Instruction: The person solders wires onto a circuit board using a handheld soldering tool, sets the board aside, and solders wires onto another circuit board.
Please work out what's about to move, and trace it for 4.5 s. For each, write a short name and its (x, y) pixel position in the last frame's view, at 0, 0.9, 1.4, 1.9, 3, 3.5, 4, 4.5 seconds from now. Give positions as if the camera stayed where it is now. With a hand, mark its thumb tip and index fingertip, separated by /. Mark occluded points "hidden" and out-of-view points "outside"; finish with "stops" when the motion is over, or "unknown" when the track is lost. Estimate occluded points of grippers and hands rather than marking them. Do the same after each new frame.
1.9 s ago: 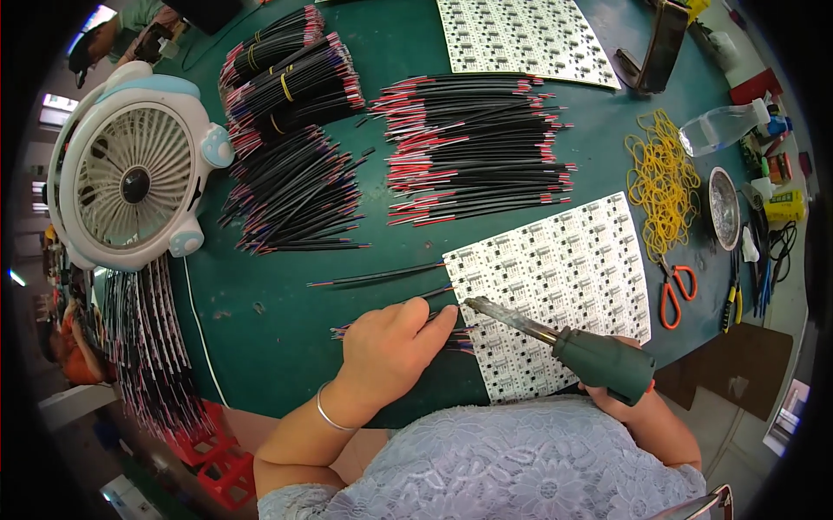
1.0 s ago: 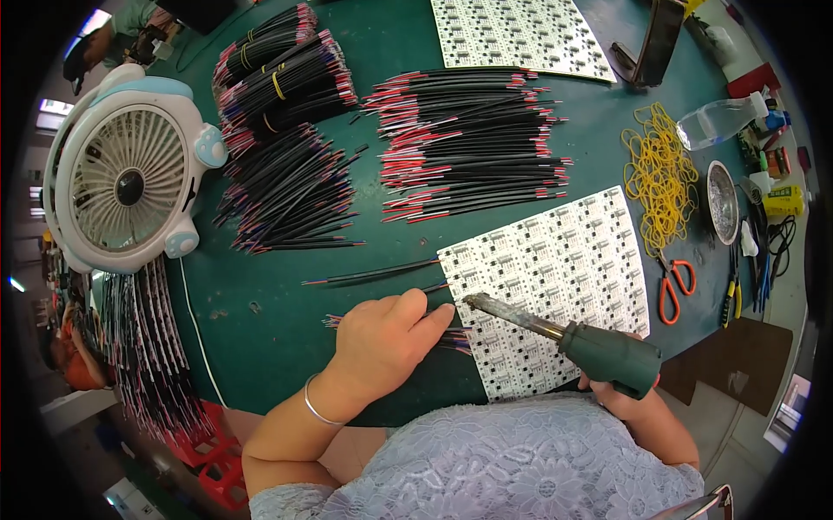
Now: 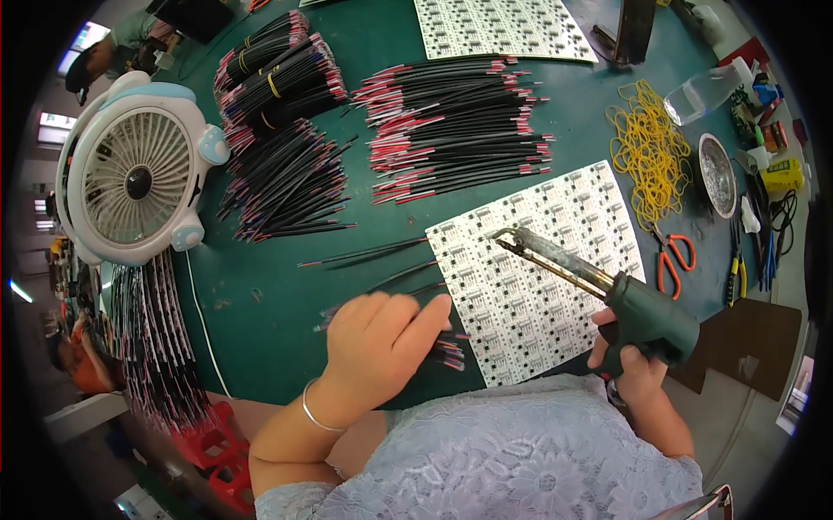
green soldering gun: (640, 312) (588, 349) (601, 352) (590, 354) (604, 373) (587, 369) (584, 376) (593, 375)
bunch of black wires with blue and red tips: (397, 338) (400, 339) (401, 339) (397, 334) (404, 349) stops
left hand: (422, 327)/(435, 308) (430, 327)/(440, 312) (430, 326)/(439, 310) (424, 326)/(440, 310) (428, 346)/(441, 334) (433, 348)/(451, 327) (433, 346)/(452, 329) (432, 341)/(453, 331)
right hand: (629, 350)/(616, 296) (579, 371)/(572, 351) (584, 379)/(580, 353) (583, 374)/(574, 356) (582, 399)/(578, 375) (570, 394)/(570, 363) (570, 397)/(570, 377) (574, 400)/(576, 367)

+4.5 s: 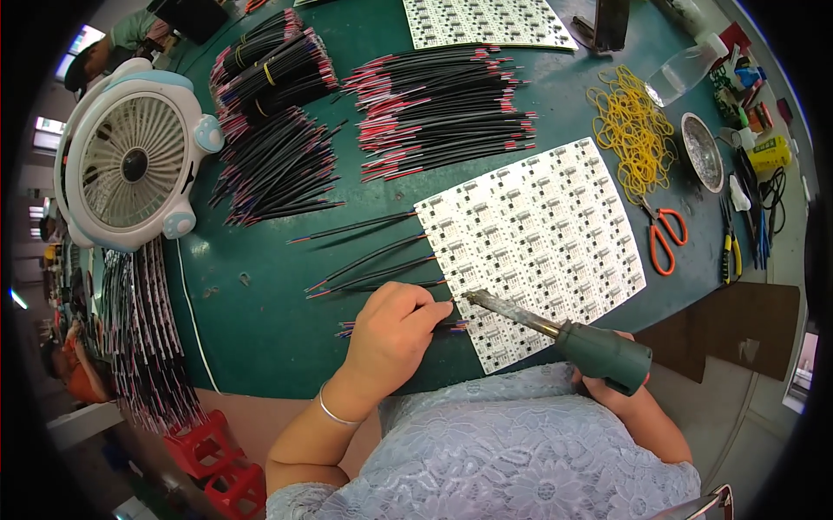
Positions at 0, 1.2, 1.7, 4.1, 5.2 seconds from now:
green soldering gun: (594, 351) (597, 351) (579, 351) hidden (594, 370)
bunch of black wires with blue and red tips: (401, 328) (395, 332) (395, 327) (395, 337) (406, 355)
left hand: (424, 321)/(445, 308) (423, 324)/(435, 306) (422, 328)/(439, 308) (431, 333)/(441, 318) (436, 350)/(452, 327)

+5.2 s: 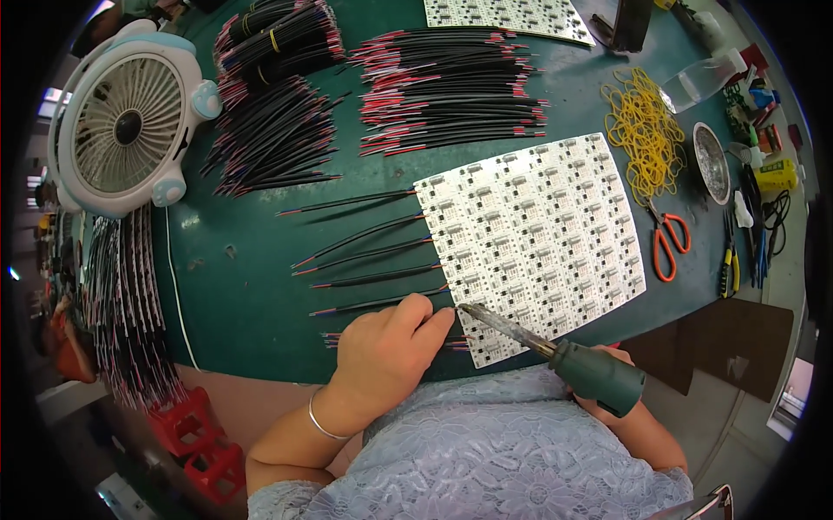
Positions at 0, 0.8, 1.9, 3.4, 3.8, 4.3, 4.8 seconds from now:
green soldering gun: (588, 372) (590, 371) (619, 382) (593, 387) (586, 385) (600, 390) (615, 389)
bunch of black wires with blue and red tips: (394, 342) (394, 336) (393, 351) (390, 343) (391, 344) (391, 344) (394, 365)
left hand: (426, 339)/(444, 316) (432, 333)/(446, 315) (434, 352)/(443, 331) (425, 346)/(448, 337) (431, 347)/(450, 338) (430, 348)/(450, 339) (438, 366)/(455, 358)
right hand: (569, 386)/(565, 374) (575, 403)/(572, 380) (593, 406)/(591, 384) (583, 408)/(577, 387) (576, 411)/(571, 391) (577, 415)/(578, 386) (594, 410)/(589, 387)

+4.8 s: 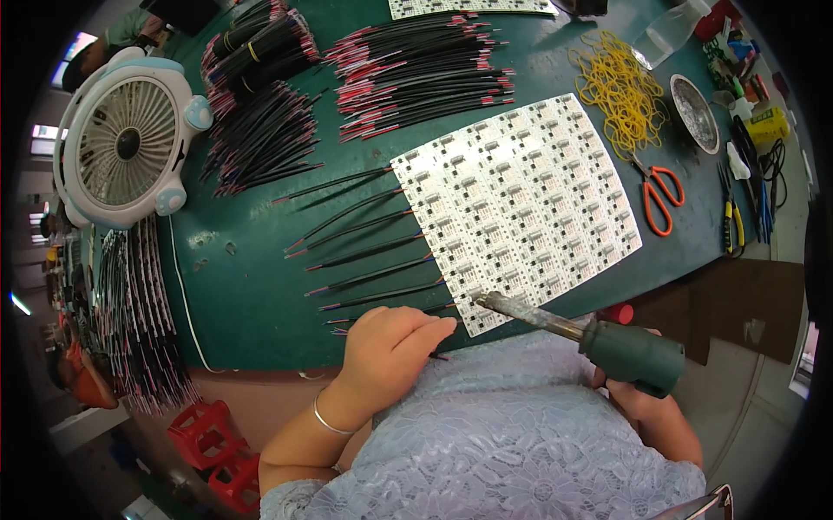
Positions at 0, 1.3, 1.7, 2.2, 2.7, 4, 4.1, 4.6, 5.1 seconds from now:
green soldering gun: (622, 352) (601, 368) (614, 363) (601, 365) (601, 364) (592, 350) (591, 350) (683, 276) (704, 200)
bunch of black wires with blue and red tips: (388, 341) hidden (399, 348) (399, 347) (399, 346) (392, 326) (391, 326) (390, 321) (240, 137)
right hand: (602, 376)/(594, 352) (596, 389)/(588, 375) (603, 385)/(596, 369) (591, 396)/(589, 372) (591, 395)/(588, 372) (588, 374)/(574, 355) (587, 374)/(574, 355) (659, 321)/(652, 279) (692, 227)/(683, 203)

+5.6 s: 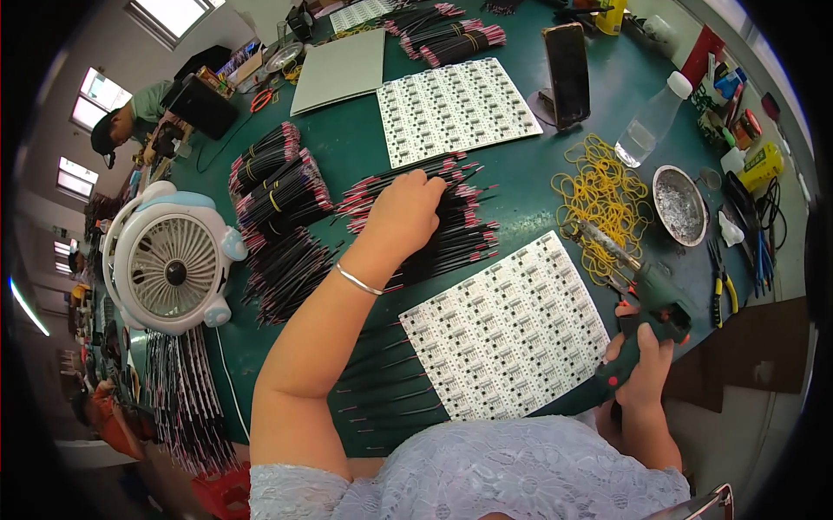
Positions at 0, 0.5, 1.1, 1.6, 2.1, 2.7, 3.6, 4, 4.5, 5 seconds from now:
green soldering gun: (659, 294) (661, 301) (650, 302) (648, 300) (648, 300) (631, 290) (557, 355) (552, 355) (566, 354) (554, 358)
bunch of black wires with red and white tips: (419, 191) (320, 187) (294, 262) (321, 306) (258, 364) (280, 332) (372, 349) stops
left hand: (429, 215)/(436, 189) (352, 194)/(350, 184) (319, 259)/(327, 254) (339, 325)/(325, 314) (245, 348)/(242, 332) (292, 311)/(293, 299) (408, 344)/(416, 324) (408, 342)/(416, 325) (406, 342)/(417, 325) (400, 347)/(420, 324)
right hand: (642, 327)/(640, 301) (645, 334)/(641, 307) (637, 335)/(632, 308) (637, 332)/(630, 302) (636, 334)/(629, 304) (621, 330)/(611, 291) (544, 390)/(535, 371) stops

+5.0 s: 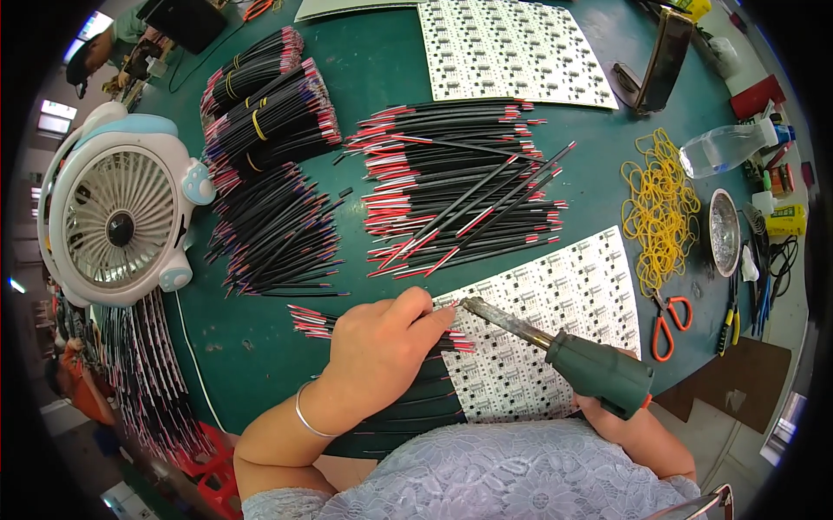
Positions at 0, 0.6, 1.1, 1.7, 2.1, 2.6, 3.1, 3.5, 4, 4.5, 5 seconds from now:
green soldering gun: (588, 367) (597, 368) (589, 371) (649, 349) (618, 381) (596, 382) (586, 383) (597, 384) (588, 387) (592, 389) (618, 392)
bunch of black wires with red and white tips: (381, 333) (382, 322) (381, 323) (383, 375) (390, 358) (398, 357) stops
left hand: (416, 336)/(447, 313) (411, 329)/(445, 313) (422, 328)/(449, 317) (420, 361)/(433, 342) (427, 353)/(441, 337) (442, 352)/(453, 330) (444, 352)/(455, 330) (441, 352)/(455, 332) (432, 359)/(456, 336) stops
right hand: (569, 404)/(568, 377) (578, 402)/(572, 380) (571, 406)/(571, 381) (626, 389)/(614, 335) (591, 404)/(585, 382) (576, 414)/(573, 391) (571, 412)/(571, 389) (576, 416)/(573, 395) (573, 417)/(572, 391) (575, 422)/(575, 396) (581, 420)/(580, 391)

